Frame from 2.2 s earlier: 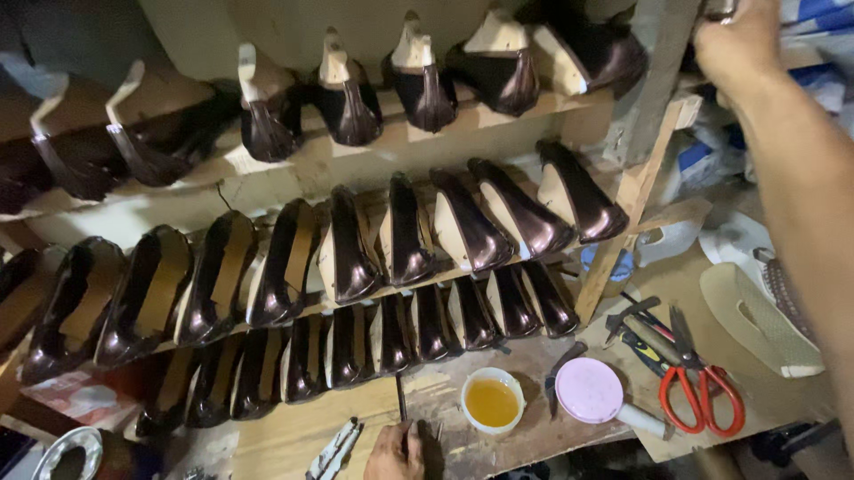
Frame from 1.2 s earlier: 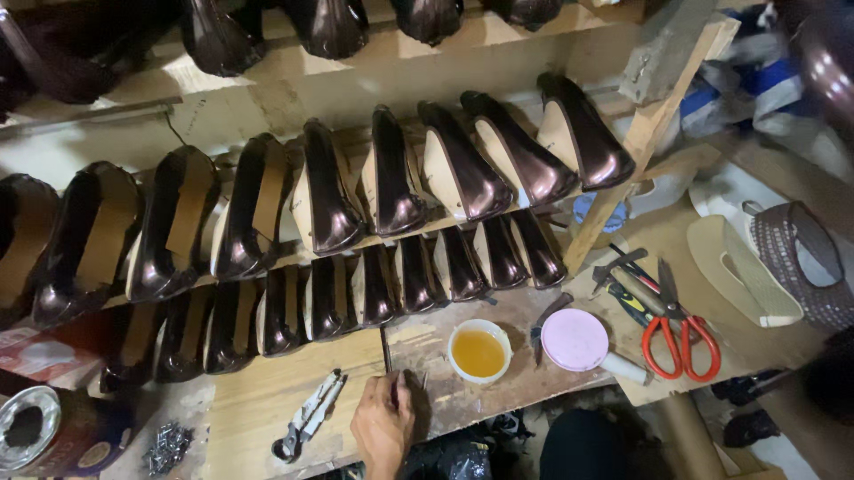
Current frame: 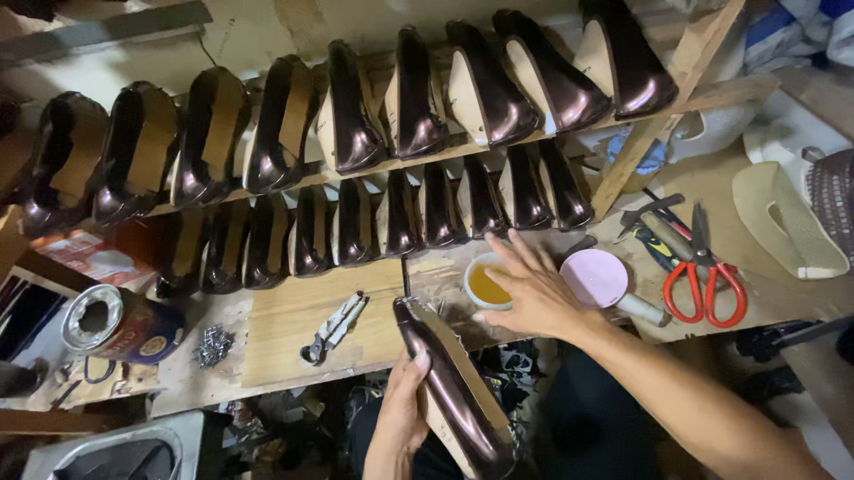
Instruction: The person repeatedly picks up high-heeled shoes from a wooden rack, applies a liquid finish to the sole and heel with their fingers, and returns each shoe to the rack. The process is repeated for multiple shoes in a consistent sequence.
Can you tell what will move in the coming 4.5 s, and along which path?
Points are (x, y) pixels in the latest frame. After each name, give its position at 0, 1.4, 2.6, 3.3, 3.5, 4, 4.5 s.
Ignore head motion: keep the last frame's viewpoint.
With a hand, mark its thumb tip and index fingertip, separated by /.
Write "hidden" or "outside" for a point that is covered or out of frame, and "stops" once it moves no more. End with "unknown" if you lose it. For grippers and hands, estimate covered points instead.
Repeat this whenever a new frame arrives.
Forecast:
glossy dark purple shoe on a last: (456, 389) (471, 398) (452, 375) (469, 390) (475, 393) (476, 399) (478, 401)
left hand: (420, 349)/(437, 338) (445, 350)/(466, 313) (397, 339)/(427, 318) (436, 364)/(446, 320) (445, 369)/(452, 321) (458, 379)/(458, 327) (462, 385)/(458, 330)
right hand: (484, 322)/(490, 278) (489, 432)/(464, 418) (488, 303)/(489, 280) (493, 348)/(476, 322) (482, 348)/(465, 311) (489, 356)/(470, 341) (493, 343)/(477, 323)

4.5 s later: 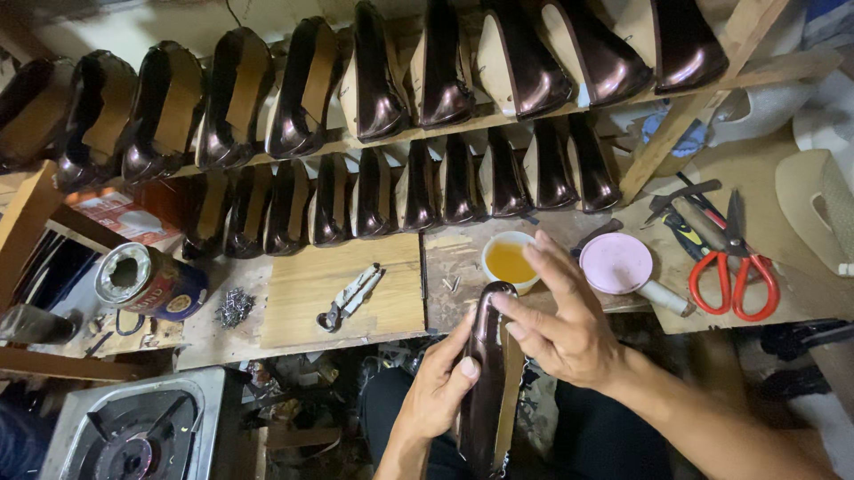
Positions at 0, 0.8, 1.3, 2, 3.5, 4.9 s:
glossy dark purple shoe on a last: (491, 380) (439, 349) (451, 339) (471, 335) (470, 339) (438, 344)
left hand: (475, 363)/(474, 309) (399, 319)/(416, 288) (423, 318)/(425, 289) (444, 310)/(444, 279) (442, 305)/(458, 280) (404, 325)/(398, 288)
right hand: (510, 323)/(495, 302) (507, 283)/(519, 271) (512, 317)/(511, 314) (491, 428)/(464, 407) (484, 433)/(465, 409) (512, 297)/(517, 279)

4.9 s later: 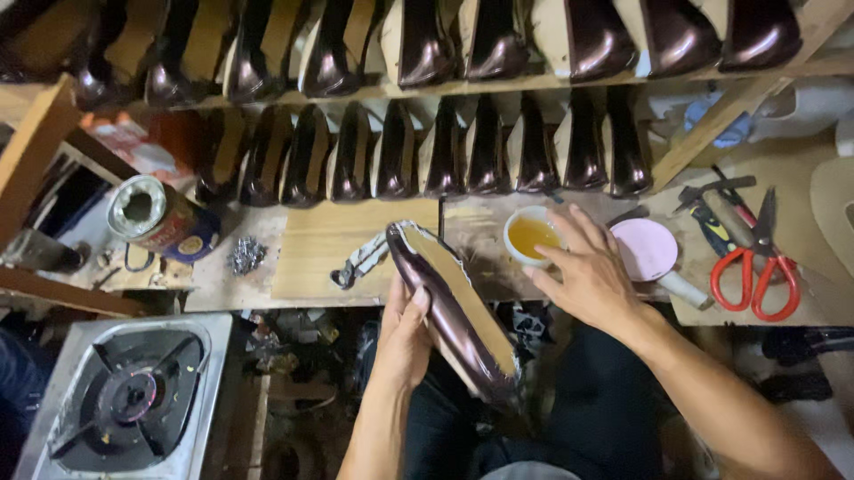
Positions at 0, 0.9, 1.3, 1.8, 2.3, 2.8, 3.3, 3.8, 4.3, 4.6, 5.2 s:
glossy dark purple shoe on a last: (454, 315) (487, 331) (488, 325) (468, 331) (441, 334) (454, 323) (476, 308) (476, 312) (478, 314) (480, 320) (449, 313)
left hand: (423, 292)/(417, 255) (487, 363)/(464, 287) (494, 369)/(473, 295) (454, 340)/(427, 283) (360, 326)/(446, 291) (409, 320)/(432, 284) (435, 313)/(450, 271) (439, 305)/(454, 272) (442, 297)/(463, 275) (440, 294)/(470, 277) (406, 304)/(435, 274)
right hand: (532, 276)/(539, 260) (495, 313)/(478, 274) (508, 317)/(489, 289) (518, 302)/(497, 276) (542, 257)/(521, 227) (530, 261)/(540, 245) (481, 389)/(459, 342) (491, 391)/(464, 360) (476, 406)/(456, 385) (485, 404)/(461, 379) (506, 329)/(502, 308)

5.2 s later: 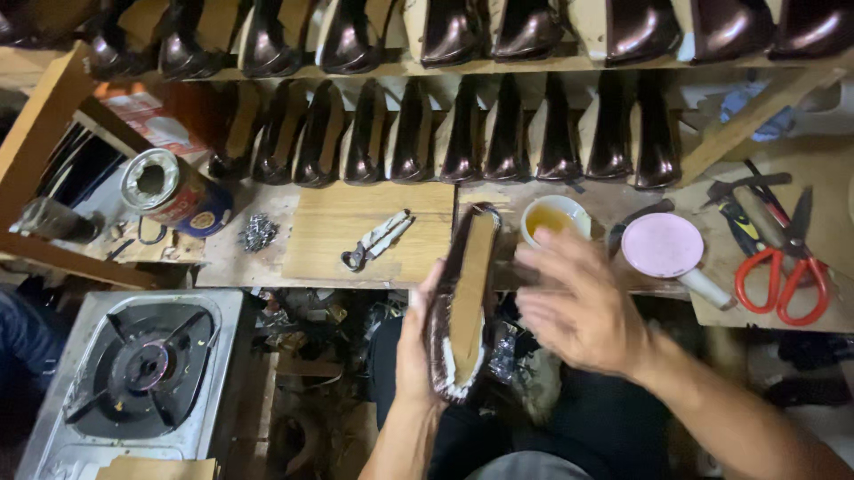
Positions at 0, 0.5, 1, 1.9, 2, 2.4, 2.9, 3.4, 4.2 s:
glossy dark purple shoe on a last: (463, 304) (463, 311) (497, 325) (504, 329) (503, 331) (504, 333) (498, 331) (473, 327) (486, 326)
left hand: (419, 292)/(449, 262) (424, 309)/(437, 263) (460, 309)/(478, 274) (464, 323)/(484, 279) (464, 328)/(488, 283) (466, 334)/(490, 286) (462, 327)/(484, 281) (431, 325)/(457, 273) (462, 339)/(467, 289)
right hand: (522, 323)/(519, 302) (547, 246)/(563, 244) (519, 297)/(510, 235) (513, 332)/(496, 314) (522, 322)/(505, 300) (523, 311)/(504, 300) (510, 342)/(492, 327) (556, 259)/(562, 250) (510, 288)/(510, 236)

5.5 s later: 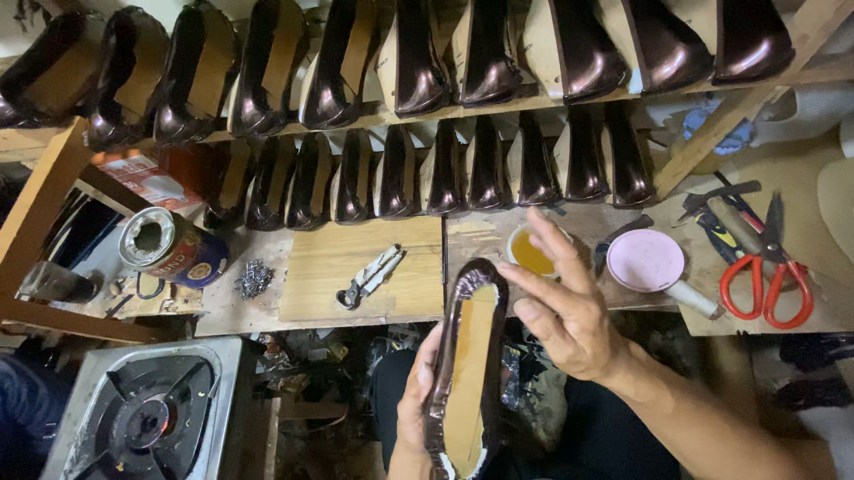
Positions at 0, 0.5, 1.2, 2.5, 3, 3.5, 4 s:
glossy dark purple shoe on a last: (467, 369) (470, 370) (464, 349) (476, 359) (469, 335) (476, 331) (474, 347)
left hand: (420, 365)/(456, 317) (425, 367)/(460, 318) (430, 335)/(444, 305) (436, 365)/(469, 320) (428, 343)/(451, 290) (437, 329)/(456, 291) (436, 351)/(458, 301)
right hand: (525, 307)/(502, 271) (507, 317)/(483, 292) (468, 421)/(451, 397) (526, 262)/(528, 236) (526, 269)/(533, 254) (504, 446)/(475, 422) (505, 400)/(488, 367)

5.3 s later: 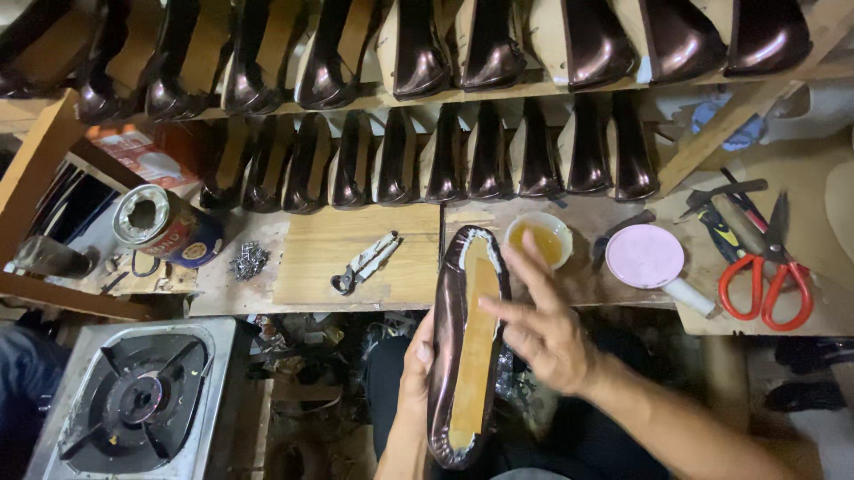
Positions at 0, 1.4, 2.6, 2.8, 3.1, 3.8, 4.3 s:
glossy dark purple shoe on a last: (467, 347) (444, 315) outside outside outside outside outside
left hand: (423, 348)/(461, 294) (416, 319)/(413, 281) (468, 254)/(465, 232) (474, 254)/(471, 234) (475, 251)/(473, 236) (468, 248)/(466, 235) (464, 254)/(464, 243)
right hand: (510, 333)/(480, 313) (498, 417)/(470, 376) outside outside outside outside outside

